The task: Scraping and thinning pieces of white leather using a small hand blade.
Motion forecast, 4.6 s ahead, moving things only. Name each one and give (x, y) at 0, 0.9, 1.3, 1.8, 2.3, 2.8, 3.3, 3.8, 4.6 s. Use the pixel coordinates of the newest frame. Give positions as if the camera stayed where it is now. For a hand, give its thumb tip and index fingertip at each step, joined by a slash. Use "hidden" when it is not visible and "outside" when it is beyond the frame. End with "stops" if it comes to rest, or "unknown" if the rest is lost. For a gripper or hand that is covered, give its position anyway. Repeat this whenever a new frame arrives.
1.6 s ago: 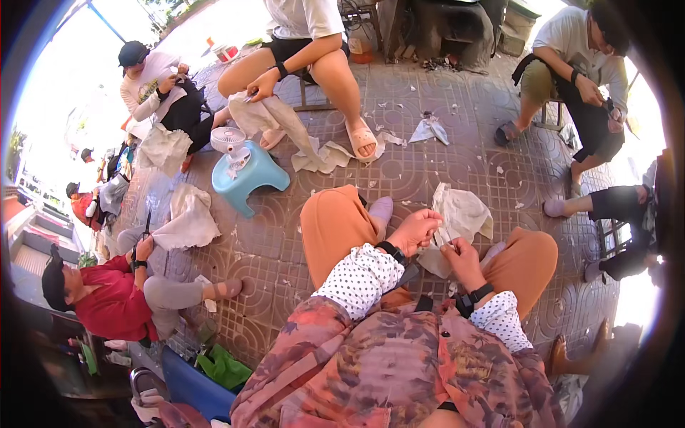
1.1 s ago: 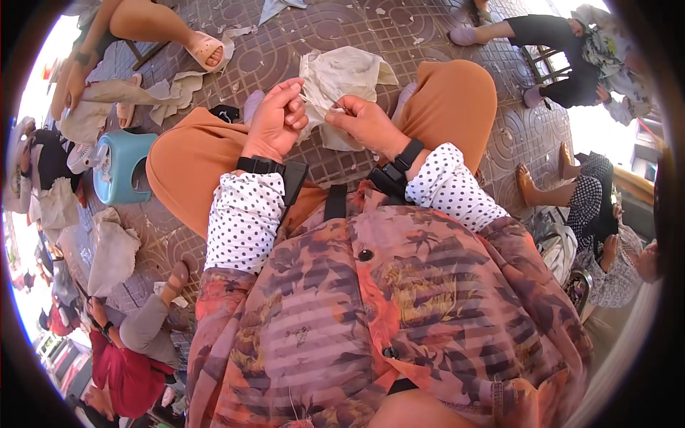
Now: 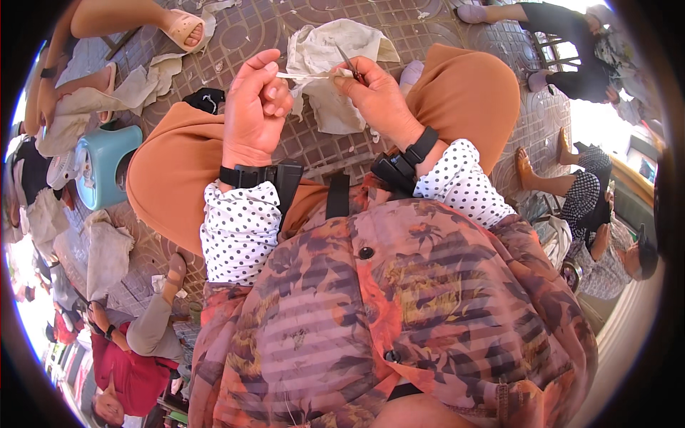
white leather piece: (330, 64) (324, 68) (329, 75) (327, 62) (331, 60) (333, 60) (334, 57) (321, 67) (345, 50)
small metal thread snips: (350, 65) (351, 69) (369, 63) (337, 98) (335, 95) (336, 97) (335, 95) (369, 76) (399, 76)
left hand: (271, 67)/(275, 54) (327, 79)/(350, 83) (311, 78)/(311, 83) (303, 77)/(304, 73) (316, 90)/(316, 74) (326, 93)/(326, 77) (323, 94)/(328, 77) (288, 91)/(284, 81) (322, 65)/(323, 60)
right hand: (334, 81)/(333, 75) (346, 94)/(337, 82) (355, 86)/(350, 74) (349, 96)/(332, 104) (344, 95)/(329, 111) (344, 94)/(335, 106) (346, 93)/(337, 105) (378, 78)/(355, 86) (408, 80)/(387, 80)

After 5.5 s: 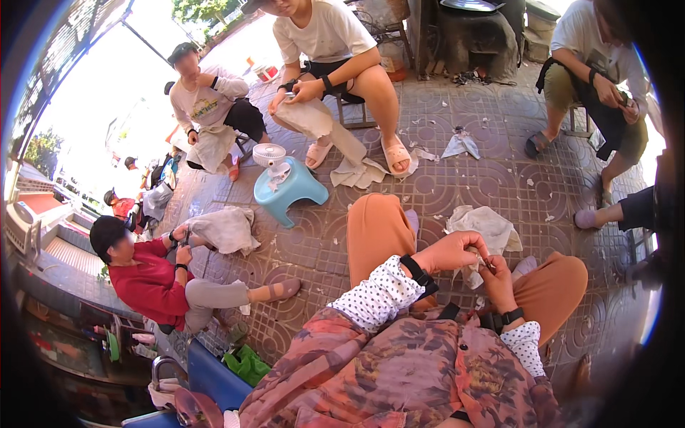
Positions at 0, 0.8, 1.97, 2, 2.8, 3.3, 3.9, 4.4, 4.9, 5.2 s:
white leather piece: (482, 229) (486, 234) (480, 241) (483, 241) (477, 236) (477, 262) (486, 294) (489, 301) (489, 296) (491, 283)
small metal thread snips: (487, 263) (498, 249) (490, 252) (492, 252) (488, 253) (528, 287) (485, 395) (480, 402) (475, 409) (476, 402)
left hand: (473, 260)/(484, 256) (466, 280)/(478, 284) outside/(387, 420) outside/(388, 413) (401, 397)/(401, 392) (394, 397)/(400, 397) (384, 399)/(407, 393) (384, 401)/(404, 401) (384, 398)/(401, 398) (385, 392)/(402, 392)
right hand: (481, 267)/(482, 259) (492, 255)/(491, 256) (485, 259)/(484, 260) (484, 258)/(484, 259) (481, 257)/(479, 260) (512, 270)/(507, 260) (483, 365)/(478, 356) (479, 368)/(467, 368) (472, 379)/(464, 374) (475, 363)/(465, 363)

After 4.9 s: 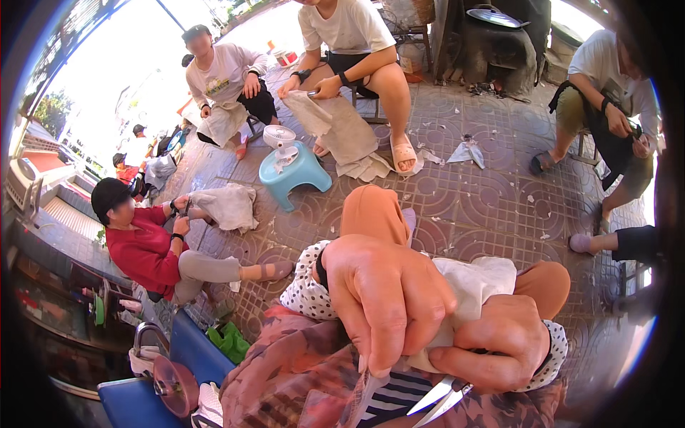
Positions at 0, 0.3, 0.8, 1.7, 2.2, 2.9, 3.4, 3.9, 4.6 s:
white leather piece: (469, 284) (472, 272) (476, 278) (471, 246) (477, 214) (481, 217) (482, 211) (476, 217) (481, 212)
small metal thread snips: (444, 396) (446, 389) (455, 385) (491, 232) (507, 192) (505, 200) (498, 193) (516, 190) (510, 195)
left hand: (356, 367)/(373, 370) (358, 362)/(375, 364) (367, 360)/(384, 366) (473, 224)/(475, 214) (475, 167)/(478, 166) (473, 181)/(481, 180) (467, 178)/(479, 176) (465, 178)/(476, 179) (470, 180)/(474, 178)
right hand: (445, 365)/(437, 357) (449, 350)/(439, 346) (457, 347)/(445, 344) (486, 237)/(490, 228) (499, 195)/(500, 191) (495, 203)/(491, 204) (488, 197)/(490, 180) (504, 193)/(504, 187) (499, 193)/(498, 191)

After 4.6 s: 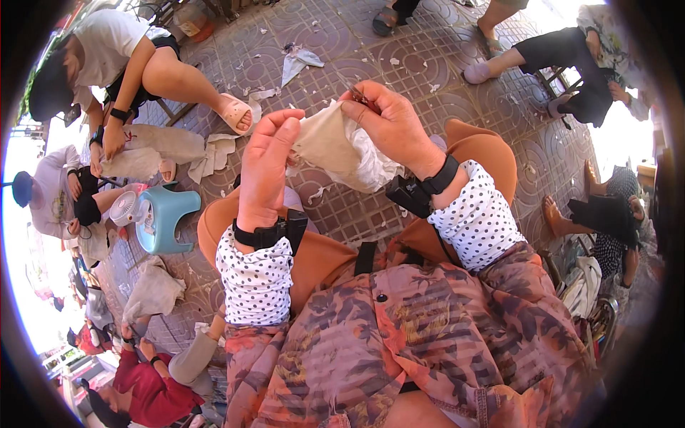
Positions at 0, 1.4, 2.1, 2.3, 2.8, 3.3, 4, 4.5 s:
white leather piece: (337, 148) (328, 163) (323, 162) (323, 164) (313, 142) stops
small metal thread snips: (362, 98) (327, 132) (327, 140) (326, 138) (326, 147) (328, 140) stops
left hand: (294, 123)/(299, 114) (288, 128)/(290, 122) (293, 125)/(294, 117) (295, 125)/(296, 119) (284, 124)/(285, 115) (299, 127)/(297, 118) (282, 123)/(283, 116) (286, 128)/(286, 117)
right hand: (345, 108)/(343, 104) (340, 129)/(328, 137) (334, 130)/(320, 155) (334, 130)/(321, 152) (334, 139)/(319, 163) (336, 131)/(321, 154) (339, 140)/(322, 161) (338, 137)/(324, 159)

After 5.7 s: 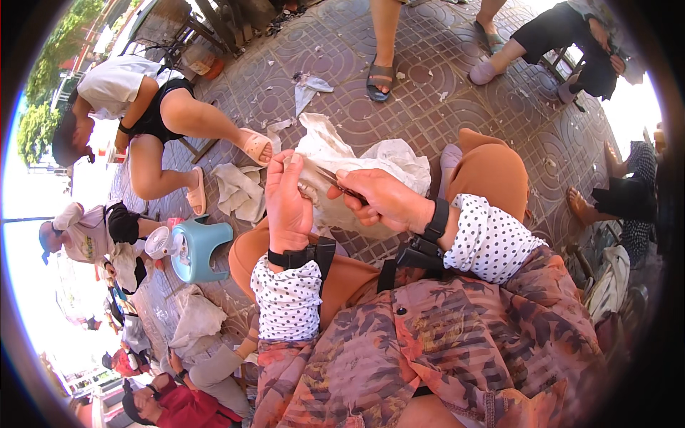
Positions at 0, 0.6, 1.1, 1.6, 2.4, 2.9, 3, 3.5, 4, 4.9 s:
white leather piece: (340, 166) (344, 162) (340, 194) (338, 177) (328, 179) (342, 190) (343, 190) (334, 188) (332, 188) (332, 182)
small metal thread snips: (338, 183) (336, 174) (332, 173) (337, 175) (336, 161) (358, 149) (356, 148) (333, 165) (338, 173) (335, 171)
left hand: (294, 158)/(293, 151) (304, 159)/(302, 152) (297, 159)/(297, 154) (291, 159)/(290, 153) (284, 159)/(285, 151) (295, 161)/(300, 153) (298, 162)/(305, 153) stops
right hand: (343, 176)/(333, 198) (345, 167)/(334, 188) (341, 171)/(336, 190) (345, 168)/(333, 192) (343, 170)/(336, 187) (342, 160)/(344, 151) (344, 157)/(345, 147) (345, 167)/(341, 172) (345, 168)/(340, 190) (344, 169)/(339, 187)

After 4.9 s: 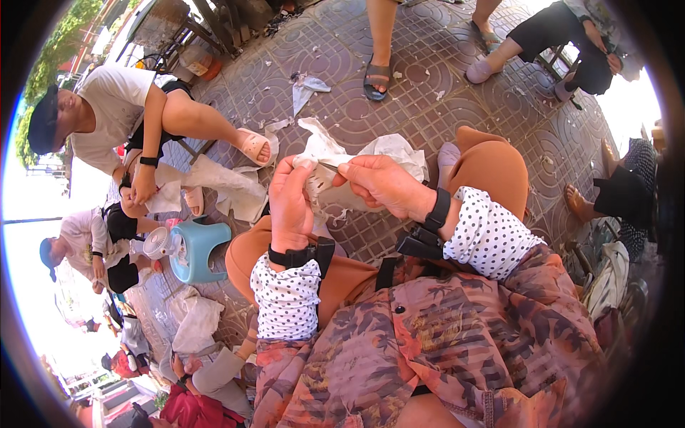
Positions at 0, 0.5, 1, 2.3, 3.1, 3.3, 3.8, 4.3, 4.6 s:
white leather piece: (332, 180) (333, 186) (334, 184) (338, 192) (338, 183) (338, 178) (339, 166) (336, 165) (330, 181)
left hand: (305, 163)/(307, 156) (302, 166)/(303, 158) (310, 169)/(310, 158) (301, 167)/(303, 157) (297, 162)/(298, 154) (295, 161)/(296, 153) (303, 162)/(303, 156) (295, 160)/(295, 154) (288, 162)/(291, 153)

